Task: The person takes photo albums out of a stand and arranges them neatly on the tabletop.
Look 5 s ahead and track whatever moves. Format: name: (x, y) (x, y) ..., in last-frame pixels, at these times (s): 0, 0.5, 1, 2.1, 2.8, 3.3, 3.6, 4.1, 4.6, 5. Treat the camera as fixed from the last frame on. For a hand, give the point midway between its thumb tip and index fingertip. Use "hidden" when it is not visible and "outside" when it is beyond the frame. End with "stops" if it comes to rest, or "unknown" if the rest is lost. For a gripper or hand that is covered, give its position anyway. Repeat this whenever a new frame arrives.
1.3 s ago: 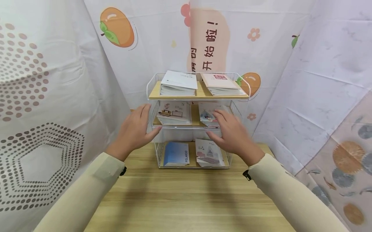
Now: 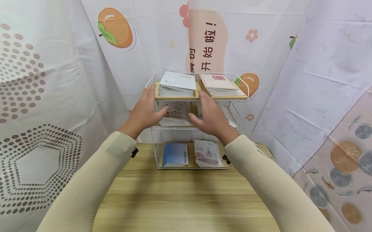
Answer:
white photo album: (178, 83) (177, 83) (177, 84) (176, 87) (176, 89) (177, 91) (177, 93) (177, 98) (176, 105) (175, 112)
left hand: (161, 94) (161, 91) (163, 91) (162, 97) (158, 97) (154, 101) (156, 103) (156, 108) (154, 117) (153, 127)
right hand: (192, 100) (190, 97) (188, 100) (189, 104) (194, 98) (195, 103) (195, 105) (192, 108) (192, 117) (191, 126)

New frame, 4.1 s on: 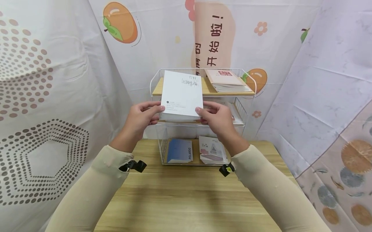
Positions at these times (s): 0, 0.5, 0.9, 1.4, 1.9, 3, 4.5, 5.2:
white photo album: (182, 95) (181, 102) (180, 109) (178, 123) (177, 144) (173, 176) (149, 182) (142, 180)
left hand: (161, 105) (159, 114) (157, 124) (156, 140) (155, 163) (152, 192) (126, 197) (115, 196)
right hand: (197, 105) (196, 114) (195, 123) (194, 138) (193, 160) (184, 192) (168, 199) (183, 199)

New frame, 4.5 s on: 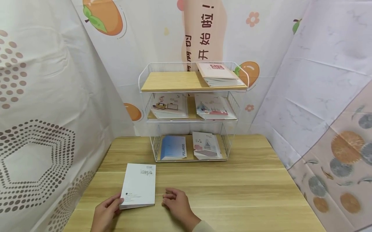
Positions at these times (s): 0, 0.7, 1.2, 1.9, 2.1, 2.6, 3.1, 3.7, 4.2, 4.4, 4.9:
white photo album: (139, 185) (132, 182) (121, 185) (117, 185) (118, 186) (123, 196) stops
left hand: (119, 198) (107, 197) (96, 197) (92, 198) (92, 197) (96, 189) (115, 178) (128, 166) (139, 151) (144, 146) (159, 128)
right hand: (162, 197) (177, 197) (186, 196) (201, 193) (206, 191) (214, 185) (227, 176) (234, 167) (237, 158) (238, 151) (241, 129)

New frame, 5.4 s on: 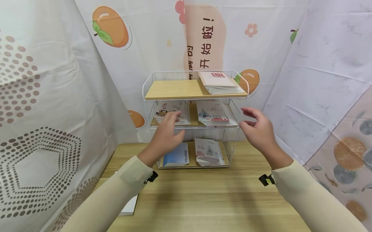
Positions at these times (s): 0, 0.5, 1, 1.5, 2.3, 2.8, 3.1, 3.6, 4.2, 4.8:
left hand: (181, 121) (190, 104) (200, 94) (203, 88) (207, 92) (207, 90) (206, 88) (207, 87) (206, 85) (204, 91)
right hand: (242, 115) (242, 103) (239, 95) (235, 92) (234, 93) (237, 90) (239, 88) (240, 87) (241, 89) (239, 96)

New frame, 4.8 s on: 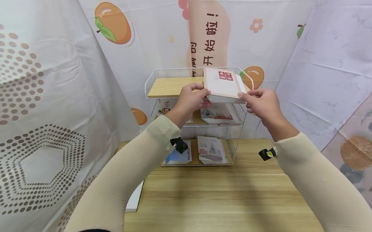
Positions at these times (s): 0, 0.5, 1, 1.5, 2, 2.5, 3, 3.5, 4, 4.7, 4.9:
pink photo album with red characters: (224, 84) (223, 90) (222, 95) (220, 104) (213, 115) (206, 127) (198, 146) (192, 165) (187, 178) (177, 187) (176, 187)
left hand: (208, 89) (205, 99) (207, 106) (203, 118) (195, 130) (187, 144) (180, 163) (175, 180) (170, 193) (161, 201) (160, 201)
right hand: (243, 94) (240, 104) (239, 112) (236, 123) (230, 134) (224, 146) (215, 165) (207, 183) (200, 194) (190, 204) (188, 204)

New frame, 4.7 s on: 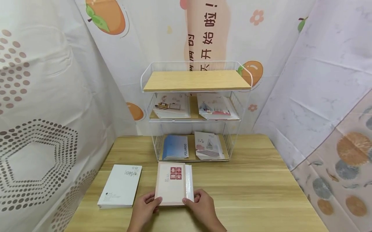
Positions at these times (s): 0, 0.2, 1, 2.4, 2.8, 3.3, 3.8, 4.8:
pink photo album with red characters: (174, 184) (173, 184) (161, 186) (153, 186) stops
left hand: (158, 198) (156, 198) (143, 199) (134, 202) (133, 203) (133, 203) (132, 204) (146, 172)
right hand: (186, 200) (184, 201) (173, 204) (166, 201) (166, 202) (166, 203) (166, 202) (175, 182)

